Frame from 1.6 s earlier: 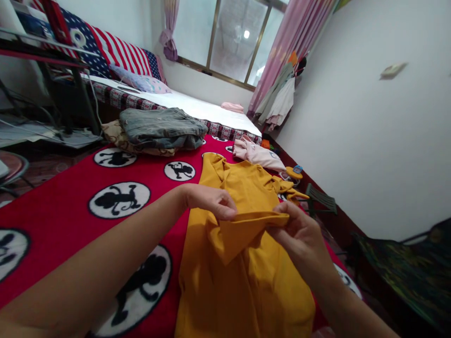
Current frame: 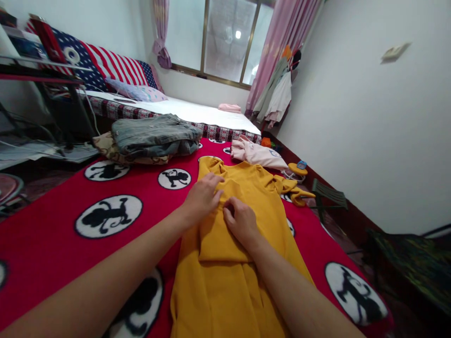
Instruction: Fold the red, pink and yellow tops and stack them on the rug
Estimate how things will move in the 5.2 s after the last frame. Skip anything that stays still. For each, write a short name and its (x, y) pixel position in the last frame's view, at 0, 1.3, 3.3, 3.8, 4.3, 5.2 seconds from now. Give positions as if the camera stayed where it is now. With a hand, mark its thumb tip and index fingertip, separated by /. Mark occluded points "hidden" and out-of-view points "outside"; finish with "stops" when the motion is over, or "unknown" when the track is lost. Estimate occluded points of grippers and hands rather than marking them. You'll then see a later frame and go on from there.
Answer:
mustard yellow top: (236, 249) (240, 247) (225, 223) (224, 221) (223, 232) (217, 230)
left hand: (222, 194)/(225, 184) (236, 213)/(245, 198) (210, 181)/(215, 182) (210, 176)/(212, 162) (210, 179)/(214, 178) (199, 167)/(195, 166)
right hand: (228, 209)/(225, 208) (248, 151)/(255, 141) (251, 161)/(253, 159) (243, 157)/(243, 152) (221, 176)/(225, 168) (221, 180)/(221, 177)

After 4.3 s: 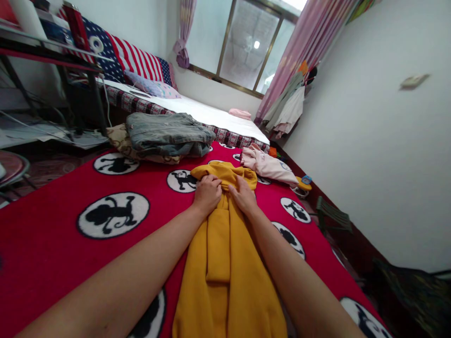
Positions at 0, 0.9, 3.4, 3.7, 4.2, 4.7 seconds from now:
left hand: (220, 185)/(223, 185) (210, 172)/(205, 170) (267, 165)/(265, 167) (228, 179)/(226, 179) (227, 187)/(223, 191) (227, 166)/(223, 169)
right hand: (231, 184)/(235, 176) (231, 189)/(231, 185) (273, 184)/(262, 181) (265, 185)/(264, 184) (284, 194)/(285, 190) (281, 195)/(285, 190)

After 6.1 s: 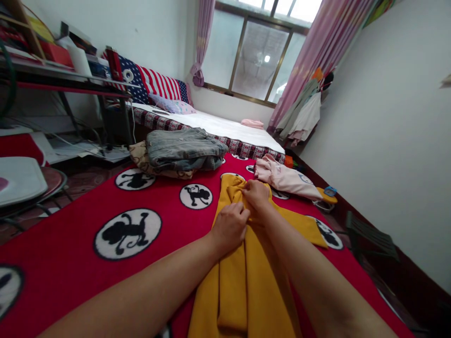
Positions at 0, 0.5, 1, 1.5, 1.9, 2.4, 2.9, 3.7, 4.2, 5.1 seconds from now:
mustard yellow top: (245, 258) (241, 257) (247, 265) (246, 269) (245, 267) (245, 265) (245, 269) (243, 286) (245, 286) (248, 201)
left hand: (245, 221)/(245, 222) (248, 225)/(249, 221) (258, 229)/(257, 221) (247, 209)/(244, 209) (246, 210)/(247, 202) (243, 212)/(246, 208) (231, 201)/(236, 200) (251, 227)/(250, 205) (217, 253)/(237, 254) (245, 178)/(241, 161)
right hand: (241, 189)/(243, 187) (230, 187)/(231, 185) (293, 216)/(302, 209) (298, 191)/(297, 195) (260, 207)/(262, 203) (273, 211)/(278, 205) (279, 209)/(280, 204) (258, 237)/(256, 217) (303, 328)/(278, 297) (277, 186)/(280, 177)

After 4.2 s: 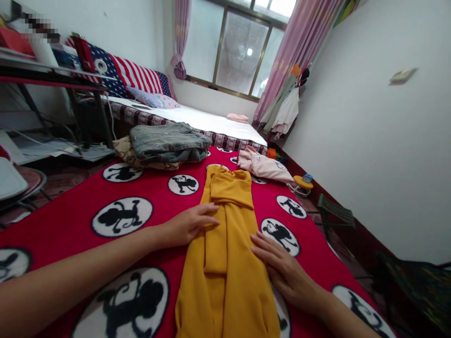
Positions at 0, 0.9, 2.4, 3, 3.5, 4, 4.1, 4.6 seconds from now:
mustard yellow top: (227, 246) (230, 185) (223, 222) (222, 223) (221, 220) (224, 221) (222, 222) (224, 219)
left hand: (204, 225)/(220, 225) (226, 164)/(223, 150) (201, 184)/(205, 183) (224, 187)/(221, 186) (197, 185)/(198, 187) (217, 194)/(218, 185) (215, 193)/(215, 183) (210, 188)/(206, 178)
right hand: (269, 268)/(251, 249) (253, 170)/(257, 163) (225, 192)/(229, 185) (232, 193)/(229, 194) (238, 192)/(234, 190) (233, 197)/(239, 189) (233, 198)/(239, 191) (226, 270)/(223, 225)

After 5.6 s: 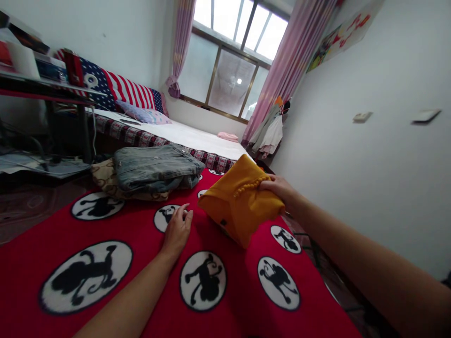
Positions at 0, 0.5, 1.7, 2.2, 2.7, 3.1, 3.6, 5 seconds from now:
mustard yellow top: (241, 198) hidden hidden (258, 186) stops
left hand: (190, 210)/(189, 205) (195, 216)/(193, 208) (197, 224)/(200, 219) (198, 226)/(202, 224) (198, 225)/(202, 224) (198, 226)/(202, 225) (197, 226)/(201, 219) (174, 191)/(170, 167)

